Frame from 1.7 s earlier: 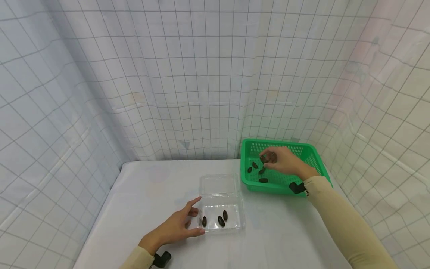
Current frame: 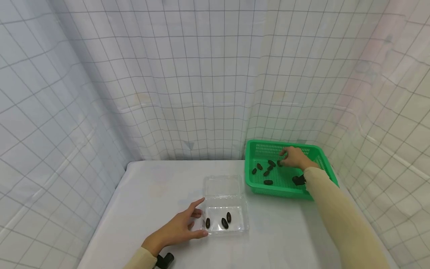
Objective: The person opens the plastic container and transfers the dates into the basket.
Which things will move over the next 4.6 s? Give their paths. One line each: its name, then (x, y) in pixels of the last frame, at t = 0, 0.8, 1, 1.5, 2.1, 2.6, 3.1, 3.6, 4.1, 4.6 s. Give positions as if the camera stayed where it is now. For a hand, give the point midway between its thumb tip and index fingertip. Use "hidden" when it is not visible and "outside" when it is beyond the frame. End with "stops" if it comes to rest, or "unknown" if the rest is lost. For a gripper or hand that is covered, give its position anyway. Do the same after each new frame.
right hand: (273, 159) (259, 158) (254, 161) (238, 171) (224, 192) (219, 211) (219, 217) (217, 221) (216, 221) (214, 217)

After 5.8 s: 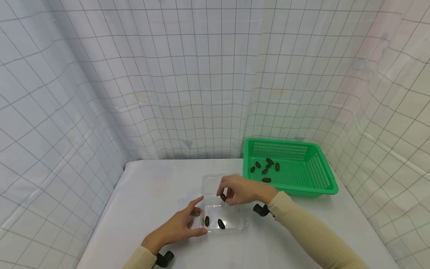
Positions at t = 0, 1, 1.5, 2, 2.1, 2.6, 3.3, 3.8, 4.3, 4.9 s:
dark brown date: (223, 197) (235, 181) (246, 168) (255, 160) (256, 158) (263, 155) (263, 161) stops
right hand: (216, 199) (228, 183) (238, 169) (247, 160) (249, 159) (255, 155) (253, 157) (243, 161) (233, 172) (220, 190)

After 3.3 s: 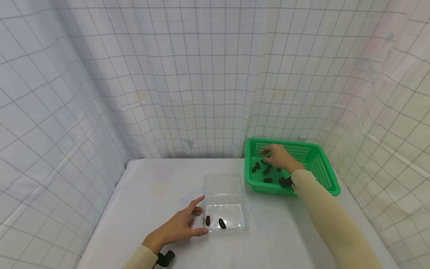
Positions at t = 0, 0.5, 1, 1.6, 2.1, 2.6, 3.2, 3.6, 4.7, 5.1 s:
right hand: (254, 157) (245, 161) (234, 172) (221, 190) (215, 207) (213, 218) (213, 224) (215, 224) (215, 220) (215, 216)

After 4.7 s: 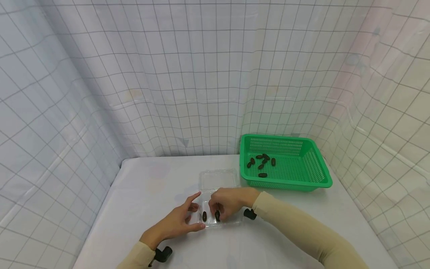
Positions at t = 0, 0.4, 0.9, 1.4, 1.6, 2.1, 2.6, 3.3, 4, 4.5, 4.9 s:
dark brown date: (218, 216) (218, 211) (223, 195) (239, 176) (246, 171) (259, 164) (266, 160) (270, 168) stops
right hand: (211, 216) (212, 212) (216, 197) (232, 177) (240, 173) (252, 165) (259, 162) (262, 159) (251, 161) (235, 173) (218, 191)

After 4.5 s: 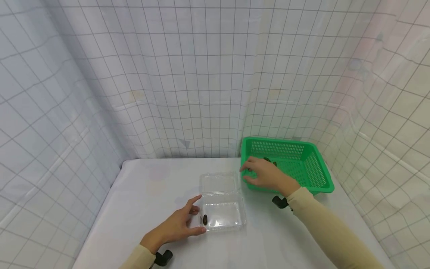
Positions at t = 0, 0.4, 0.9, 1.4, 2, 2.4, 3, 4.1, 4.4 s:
dark brown date: (205, 220) (205, 220) (205, 220) (205, 220) (206, 224) (207, 224) (208, 224) (218, 213) (226, 205)
right hand: (236, 176) (219, 193) (206, 213) (202, 220) (202, 221) (201, 223) (202, 226) (211, 213) (219, 207)

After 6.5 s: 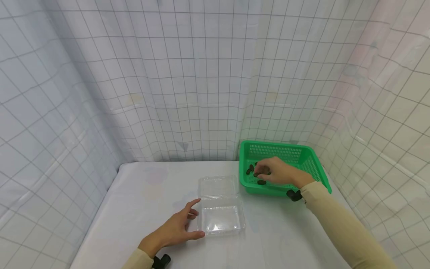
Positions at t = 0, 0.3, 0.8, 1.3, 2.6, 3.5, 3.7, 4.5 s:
dark brown date: (256, 174) (260, 171) (266, 167) (272, 164) (280, 172) (280, 172) (280, 172) hidden
right hand: (250, 177) (254, 172) (260, 169) (265, 165) (273, 162) (272, 162) (269, 163) (257, 172)

